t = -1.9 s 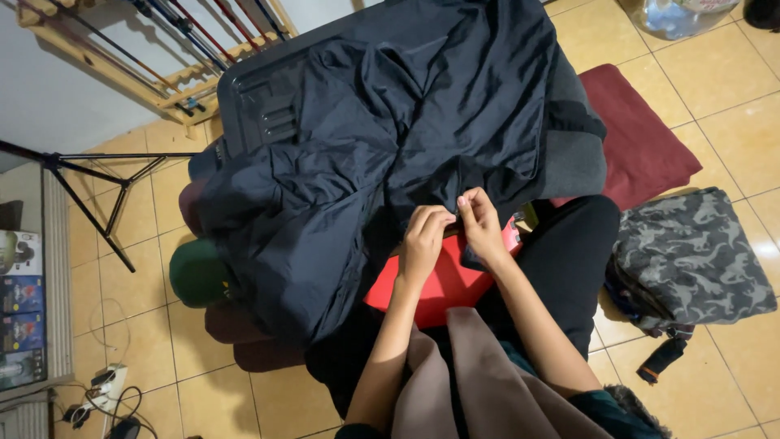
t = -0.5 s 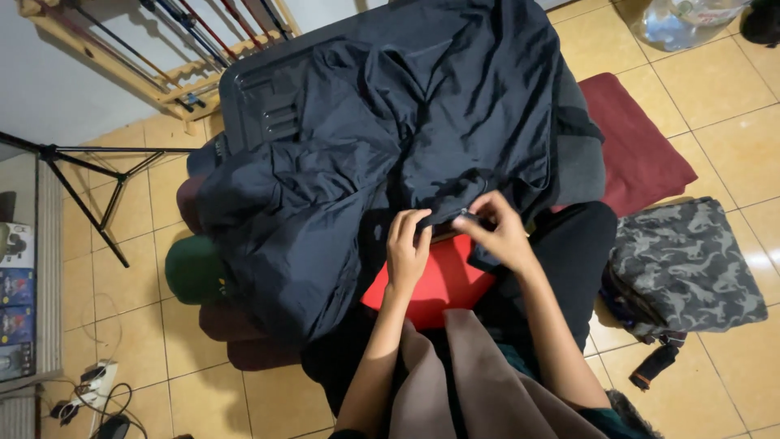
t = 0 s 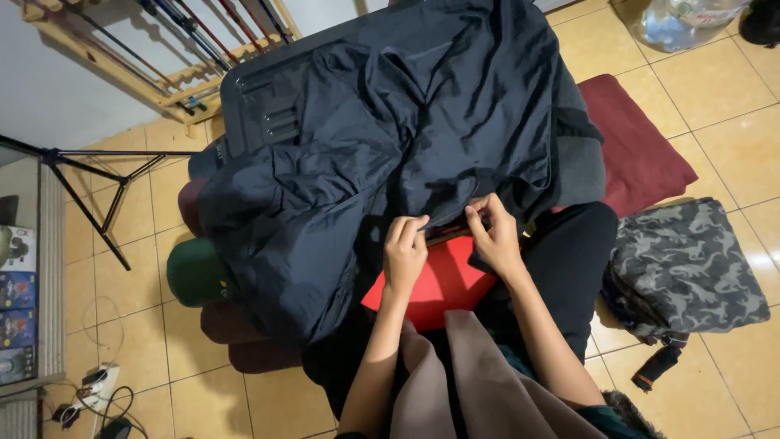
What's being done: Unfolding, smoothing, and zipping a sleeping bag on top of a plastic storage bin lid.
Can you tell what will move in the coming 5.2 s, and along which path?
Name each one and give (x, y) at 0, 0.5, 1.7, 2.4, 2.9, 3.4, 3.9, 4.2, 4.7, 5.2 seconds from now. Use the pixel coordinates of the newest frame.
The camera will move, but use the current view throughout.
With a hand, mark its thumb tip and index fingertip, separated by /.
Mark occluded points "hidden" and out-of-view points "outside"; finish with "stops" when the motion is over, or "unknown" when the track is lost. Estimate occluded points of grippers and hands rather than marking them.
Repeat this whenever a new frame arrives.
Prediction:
dark navy sleeping bag: (378, 165) (379, 160) (378, 172) (376, 175) (375, 175) (391, 165) (397, 161) (397, 95) outside outside
left hand: (423, 221)/(429, 219) (382, 230)/(385, 217) (481, 256)/(492, 244) (516, 242)/(511, 243) (504, 243)/(513, 222) (390, 251)/(399, 237) (228, 262)/(221, 250) (159, 189)/(133, 168) outside (44, 194)/(15, 180)
right hand: (469, 209)/(472, 211) (545, 187)/(548, 190) (556, 276)/(546, 257) (533, 232)/(544, 225) (528, 220)/(537, 212) (619, 183)/(628, 181) (658, 210)/(637, 179) (701, 84)/(684, 58) unknown

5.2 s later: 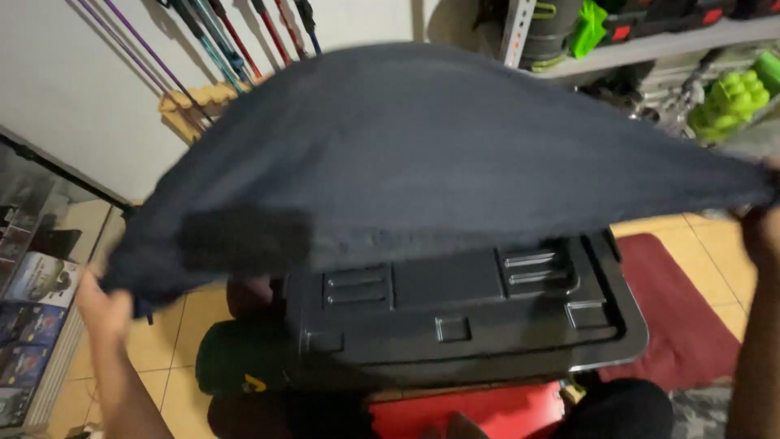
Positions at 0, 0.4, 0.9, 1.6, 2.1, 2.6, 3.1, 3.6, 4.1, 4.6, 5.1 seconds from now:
dark navy sleeping bag: (402, 165) (420, 262) (425, 271) (428, 288) (443, 289) (449, 269) (478, 254) (502, 246) (499, 258) (443, 269) (471, 237)
left hand: (127, 290)/(108, 274) (235, 355)/(236, 350) (202, 352)/(209, 364) (246, 411)/(216, 417) (453, 332)/(448, 304) (447, 330)/(435, 301) (593, 220)/(596, 219) (609, 221)/(598, 221) (555, 211)/(558, 210) (508, 219)/(492, 208) (553, 168)/(540, 168)
right hand: (741, 193)/(748, 182) (657, 338)/(646, 308) (678, 304)/(691, 318) (676, 370)/(694, 374) (497, 314)/(502, 286) (654, 322)/(661, 336) (642, 318)/(619, 329) (662, 316)/(651, 327) (666, 346)/(658, 330) (648, 346)/(658, 354) (656, 359)/(663, 369)

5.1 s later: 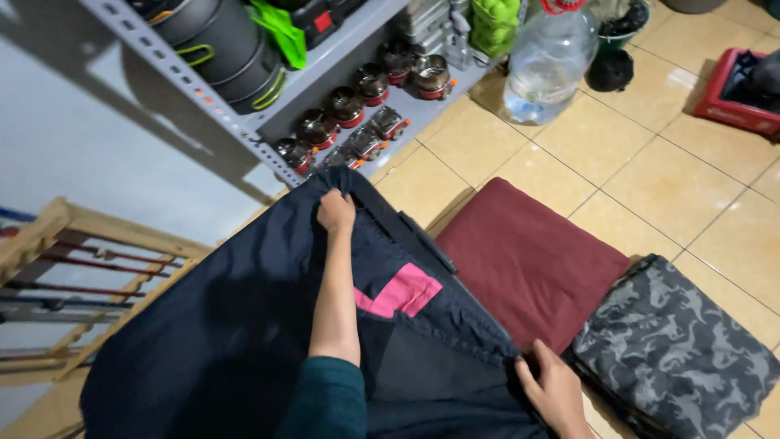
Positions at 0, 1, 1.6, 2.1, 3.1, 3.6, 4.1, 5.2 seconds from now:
dark navy sleeping bag: (280, 341) (279, 385) (271, 395) (276, 389) outside outside outside outside
left hand: (347, 190)/(337, 195) (352, 234)/(346, 216) (356, 260)/(365, 243) (401, 241)/(401, 223) outside outside outside outside
right hand: (520, 361)/(531, 367) (524, 373)/(527, 349) (469, 357)/(483, 356) (507, 367)/(510, 347) (461, 367)/(472, 316) outside outside outside

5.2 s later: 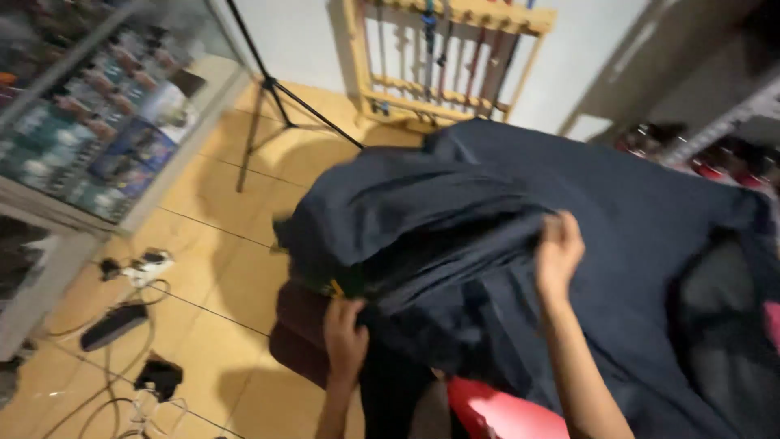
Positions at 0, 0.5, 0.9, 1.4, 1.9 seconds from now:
dark navy sleeping bag: (536, 262) (584, 274) (584, 280) (590, 295) (599, 303)
left hand: (358, 326)/(367, 301) (386, 339)/(399, 315) (382, 340)/(392, 313) (382, 331)/(390, 312) (393, 319)/(399, 298)
right hand: (547, 224)/(553, 217) (483, 267)/(493, 238) (704, 223)/(697, 238) (731, 326)/outside (693, 309)/(714, 312)

